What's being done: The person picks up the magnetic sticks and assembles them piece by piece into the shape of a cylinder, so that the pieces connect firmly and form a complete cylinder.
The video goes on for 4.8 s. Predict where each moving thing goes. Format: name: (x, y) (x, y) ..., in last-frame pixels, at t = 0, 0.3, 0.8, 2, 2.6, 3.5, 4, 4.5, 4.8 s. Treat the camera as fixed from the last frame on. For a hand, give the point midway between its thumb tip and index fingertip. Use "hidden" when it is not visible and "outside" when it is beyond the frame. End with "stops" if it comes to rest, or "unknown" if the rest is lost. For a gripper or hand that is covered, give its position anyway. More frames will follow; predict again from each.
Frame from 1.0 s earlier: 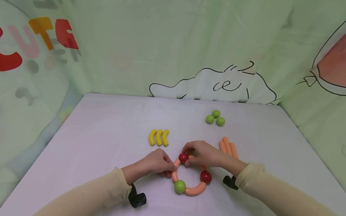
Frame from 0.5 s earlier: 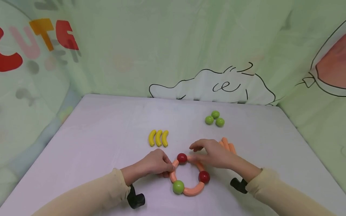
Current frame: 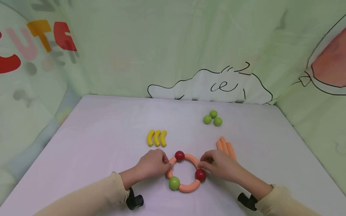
right hand: (207, 166) (209, 177) (210, 176) (210, 174) (202, 170) (209, 174) stops

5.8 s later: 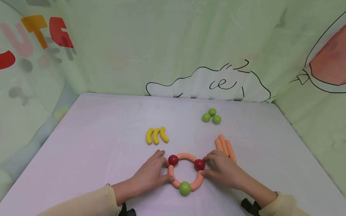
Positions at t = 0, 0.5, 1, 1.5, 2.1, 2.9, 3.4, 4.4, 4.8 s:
left hand: (179, 175) (177, 165) stops
right hand: (209, 169) (207, 164) (196, 192) (196, 192) (197, 193) (198, 192) (203, 167) stops

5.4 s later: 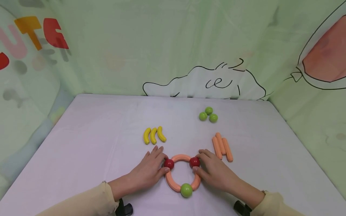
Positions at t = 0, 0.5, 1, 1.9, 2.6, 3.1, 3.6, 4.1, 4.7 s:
straight orange magnetic stick: (228, 149) (228, 149) (228, 149) (228, 149) (227, 150) (232, 146) (232, 145) (227, 144) (198, 165)
right hand: (203, 164) (202, 164) (200, 162) (200, 162) (235, 146) (243, 149) (242, 150) (235, 149) (202, 170)

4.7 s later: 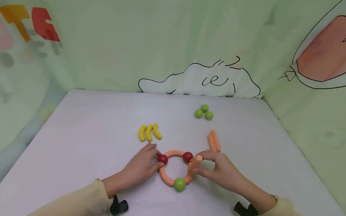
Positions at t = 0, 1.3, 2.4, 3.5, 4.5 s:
straight orange magnetic stick: (195, 163) (183, 177) (183, 178) (181, 179) (171, 177)
right hand: (199, 168) (188, 183) (196, 157) (197, 160) (200, 166)

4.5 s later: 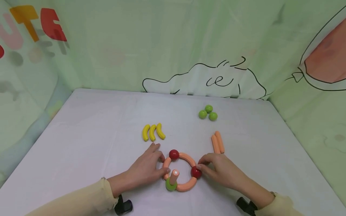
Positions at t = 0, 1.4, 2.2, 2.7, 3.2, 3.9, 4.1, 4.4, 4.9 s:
straight orange magnetic stick: (174, 178) (167, 171) stops
straight orange magnetic stick: (220, 142) (220, 142) (221, 142) (228, 141) (227, 137) (200, 166) (197, 170) (197, 172) (195, 176)
right hand: (204, 167) (214, 144) (232, 142) (239, 144) (234, 140) (208, 167) (205, 172) (204, 174) (202, 179)

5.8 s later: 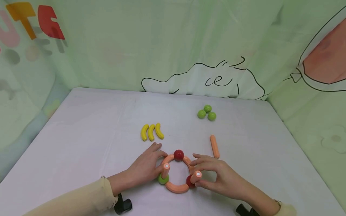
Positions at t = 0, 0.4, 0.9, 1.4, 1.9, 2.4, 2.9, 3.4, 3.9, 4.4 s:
left hand: (174, 162) (174, 162) (174, 162) (174, 162) (173, 163) (174, 162) (174, 163) (174, 161) (170, 162) (172, 171)
right hand: (199, 178) (199, 178) (200, 177) (202, 180) (202, 181) (202, 180) (201, 176) (195, 157) (190, 154) (191, 155)

